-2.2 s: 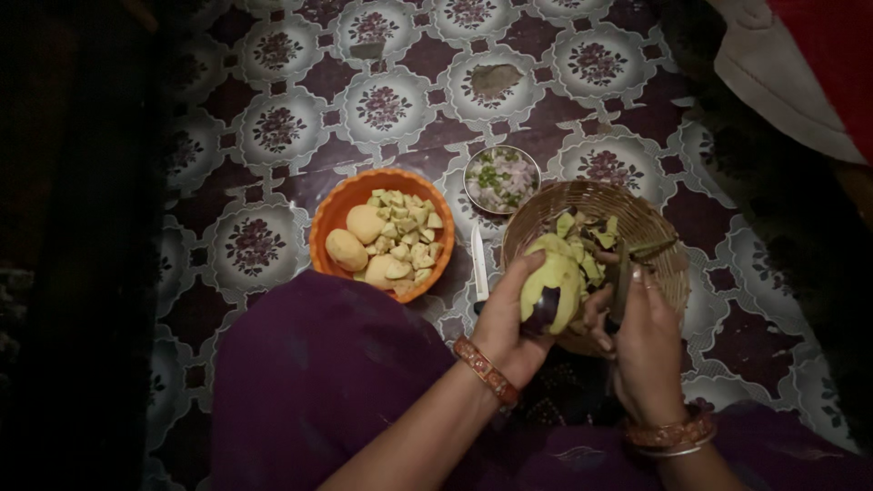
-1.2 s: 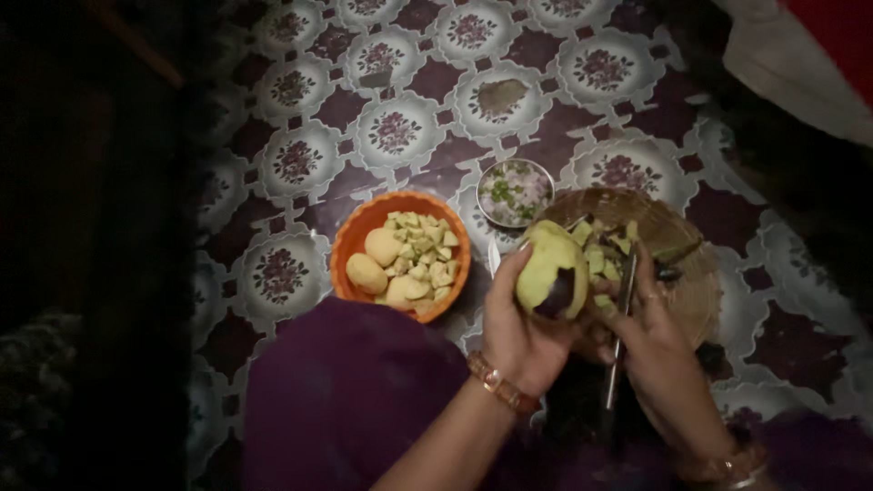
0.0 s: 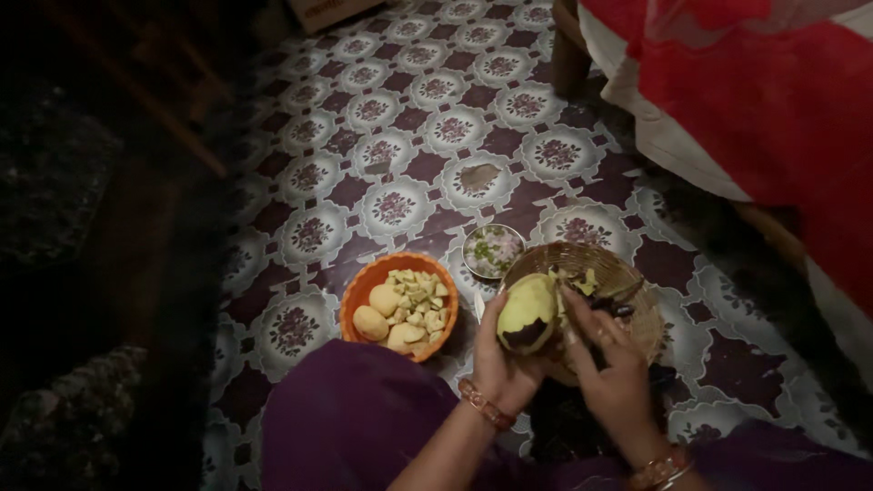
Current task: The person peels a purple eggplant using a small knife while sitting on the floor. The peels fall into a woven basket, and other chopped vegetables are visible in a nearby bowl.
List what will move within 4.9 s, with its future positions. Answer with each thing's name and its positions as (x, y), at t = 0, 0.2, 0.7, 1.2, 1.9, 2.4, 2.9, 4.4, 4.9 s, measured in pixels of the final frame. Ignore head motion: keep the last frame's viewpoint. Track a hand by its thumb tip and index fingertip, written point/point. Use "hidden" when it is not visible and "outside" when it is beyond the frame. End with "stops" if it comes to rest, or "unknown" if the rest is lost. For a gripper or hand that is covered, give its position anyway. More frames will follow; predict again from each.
left hand: (500, 296)/(539, 291) (514, 299)/(542, 289) (510, 303)/(551, 300) (499, 303)/(548, 305) (483, 306)/(537, 305) (488, 302)/(532, 305) (487, 301)/(531, 301) (522, 302)/(542, 296) (494, 300)/(529, 292)
right hand: (569, 339)/(571, 289) (542, 345)/(556, 290) (520, 352)/(544, 288) (521, 358)/(532, 305) (563, 336)/(563, 301) (575, 313)/(561, 294) (585, 308)/(572, 290) (527, 360)/(524, 319) (558, 345)/(549, 320)

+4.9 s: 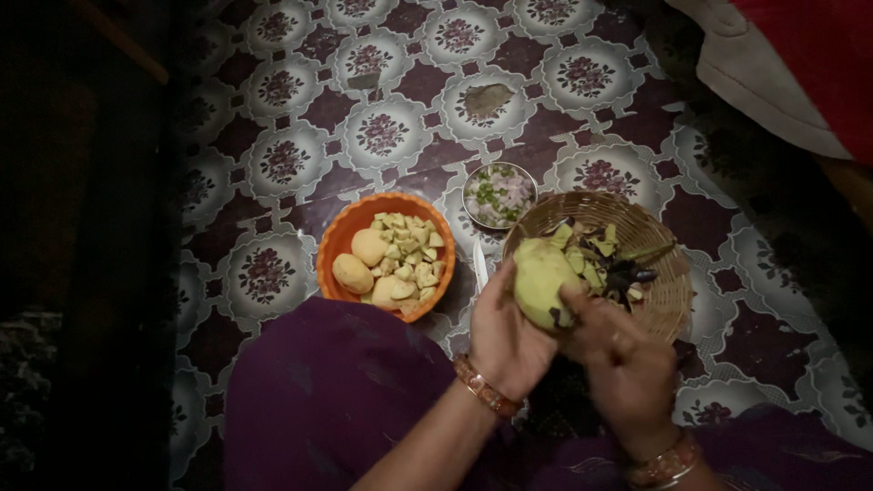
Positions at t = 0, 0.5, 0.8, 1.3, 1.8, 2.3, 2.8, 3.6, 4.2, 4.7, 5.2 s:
partly peeled eggplant: (547, 284) (547, 281) (544, 279) (537, 274) (521, 273) (519, 276) (528, 281) (539, 283) (539, 280) (572, 282) (562, 278)
black-handled metal peeling knife: hidden (602, 312) (615, 352) (603, 349) (610, 300) (572, 295) (579, 326) (580, 320) (580, 316) hidden hidden
left hand: (505, 263)/(547, 254) (511, 259)/(549, 247) (531, 266)/(531, 244) (516, 261)/(535, 249) (504, 252)/(521, 243) (493, 252)/(521, 243) (507, 258)/(540, 249) (533, 264)/(553, 270) (503, 258)/(549, 256) (526, 268)/(573, 261) (520, 267)/(572, 255)
right hand: (582, 326)/(574, 296) (606, 290)/(599, 263) (641, 288)/(596, 289) (607, 311)/(587, 313) (585, 342)/(573, 312) (585, 330)/(585, 277) (541, 346)/(580, 271) (537, 350)/(538, 298) (537, 337)/(580, 274) (564, 324)/(624, 276) (559, 330)/(562, 299)

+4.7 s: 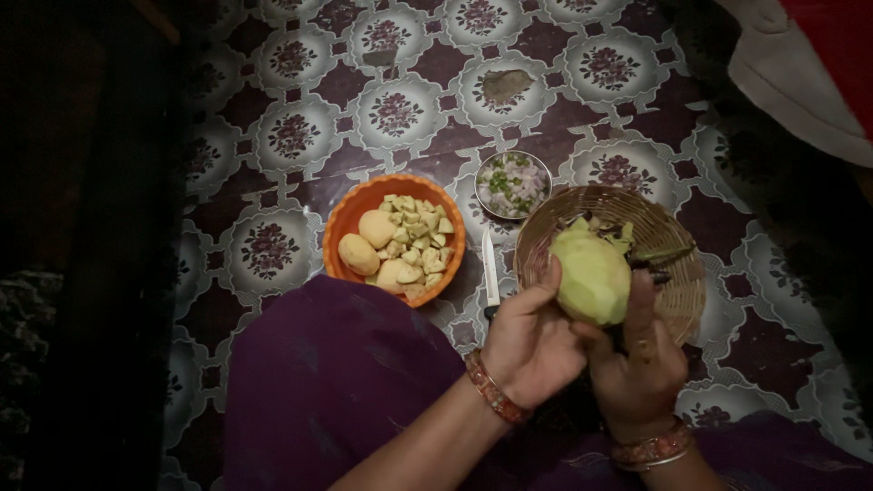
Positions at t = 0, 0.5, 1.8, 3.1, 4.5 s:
partly peeled eggplant: (591, 276) (579, 271) (540, 264) (615, 299) (612, 304)
black-handled metal peeling knife: hidden hidden (614, 307) (670, 263) hidden
left hand: (544, 258)/(592, 254) (538, 257)/(590, 248) (527, 253)/(541, 233) (594, 337)/(621, 257) (582, 317)/(617, 263)
right hand: (577, 318)/(646, 273) (572, 324)/(582, 292) (646, 277)/(611, 264) (619, 330)/(672, 235) (627, 352)/(614, 341)

